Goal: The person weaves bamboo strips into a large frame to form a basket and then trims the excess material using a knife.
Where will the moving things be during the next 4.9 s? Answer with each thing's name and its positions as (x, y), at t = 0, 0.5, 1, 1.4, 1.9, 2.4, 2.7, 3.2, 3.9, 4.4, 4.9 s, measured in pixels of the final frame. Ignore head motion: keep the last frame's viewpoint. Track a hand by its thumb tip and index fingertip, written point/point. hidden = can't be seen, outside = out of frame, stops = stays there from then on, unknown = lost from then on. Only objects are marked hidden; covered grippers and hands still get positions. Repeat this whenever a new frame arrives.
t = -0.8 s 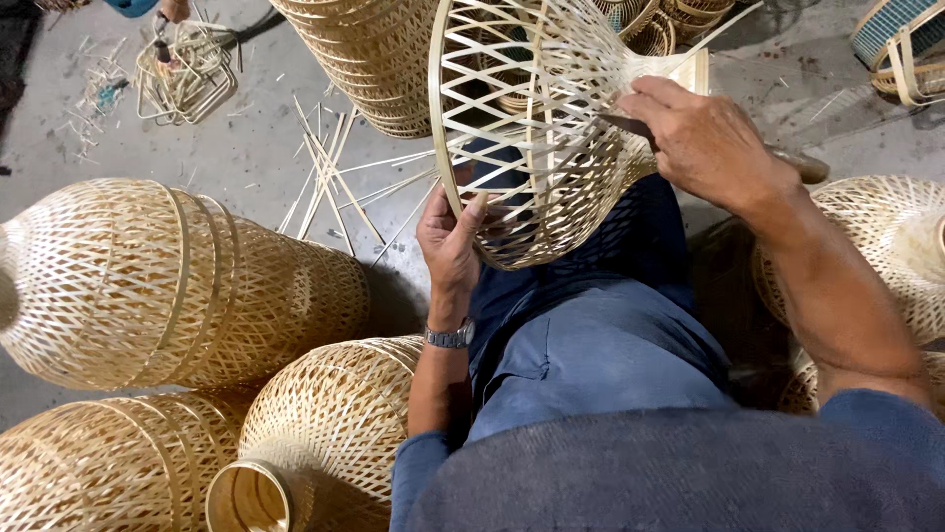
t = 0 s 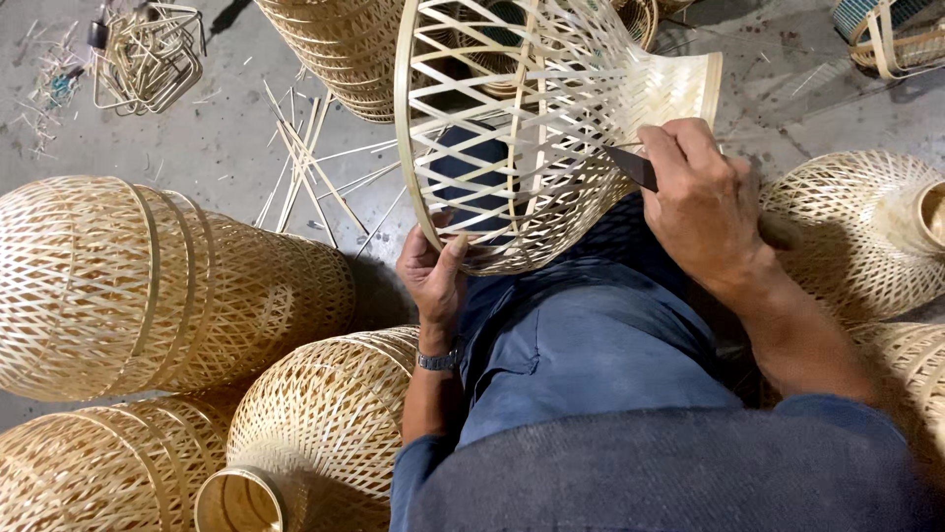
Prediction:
woven bamboo basket with open lattice and narrow neck: (539, 126) (523, 116) (509, 101) (503, 90) (486, 88) (479, 92) (478, 88) (517, 89) (537, 73) (540, 78) (545, 81)
dark-bladed knife: (638, 170) (631, 204) (633, 153) (602, 141) (597, 101) (726, 154) (728, 145) (666, 100) (625, 128) (621, 141) (646, 129)
long thin bamboo strip: (635, 145) (758, 162) (826, 262) (732, 106) (676, 64) hidden hidden hidden hidden hidden hidden
left hand: (458, 240)/(445, 213) (467, 258)/(453, 237) (494, 256)/(472, 242) (498, 252)/(475, 239) (498, 247)/(474, 234) (416, 212)/(406, 190) (392, 204)/(387, 182) (400, 176)/(396, 149) (504, 137)/(501, 113) (494, 152)/(495, 126) (445, 141)/(418, 120)
right hand: (643, 162)/(641, 133) (626, 173)/(633, 170) (619, 148)/(625, 126) (595, 124)/(614, 115) (587, 100)/(603, 99) (717, 144)/(721, 146) (713, 126)/(722, 121) (616, 113)/(643, 107) (592, 134)/(625, 139) (588, 146)/(626, 153) (608, 134)/(647, 145)

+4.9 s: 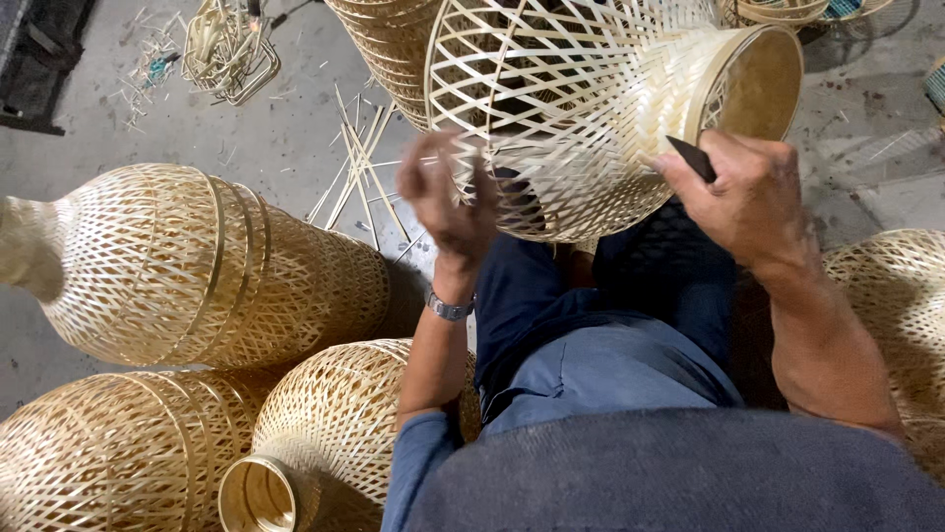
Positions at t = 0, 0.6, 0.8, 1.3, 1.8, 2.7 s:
dark-bladed knife: (695, 160) (737, 148) (748, 146) (732, 147) (728, 154) (759, 165)
left hand: (492, 153)/(470, 132) (453, 154)/(441, 134) (461, 150)/(452, 137) (541, 170)/(515, 137) (533, 170)/(521, 146) (452, 150)/(443, 120)
right hand: (656, 161)/(695, 176) (695, 146)/(743, 177) (699, 140)/(745, 171) (696, 144)/(743, 169) (689, 149)/(741, 178) (713, 160)/(760, 182)

